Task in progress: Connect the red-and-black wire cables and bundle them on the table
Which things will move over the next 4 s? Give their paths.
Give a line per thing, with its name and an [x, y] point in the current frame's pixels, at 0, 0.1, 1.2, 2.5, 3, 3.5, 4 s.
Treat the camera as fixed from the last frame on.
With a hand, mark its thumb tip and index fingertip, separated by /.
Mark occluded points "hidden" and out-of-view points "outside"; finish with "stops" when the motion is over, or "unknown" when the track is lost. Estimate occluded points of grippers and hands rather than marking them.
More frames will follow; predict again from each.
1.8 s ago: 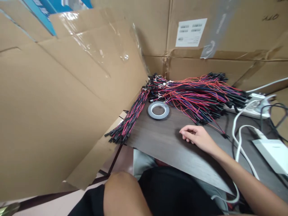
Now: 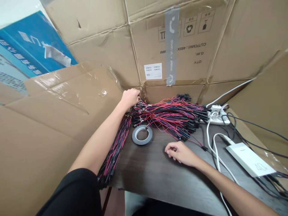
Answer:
roll of dark tape: [142, 135] [142, 135] [142, 135] [142, 135] [142, 135] [144, 138] [160, 150]
red-and-black wire cable: hidden hidden [175, 87] [188, 149] [179, 156] [170, 158] [170, 158]
left hand: [136, 97]/[139, 97] [137, 98]/[139, 97] [140, 96]/[141, 96] [151, 169]/[153, 170] [147, 162]/[150, 157] [149, 148]/[150, 146] [170, 160]/[166, 155]
right hand: [168, 153]/[166, 155] [168, 153]/[166, 155] [167, 151]/[165, 152] [212, 122]/[211, 127] [182, 137]/[180, 138] [171, 149]/[168, 150] [169, 152]/[165, 144]

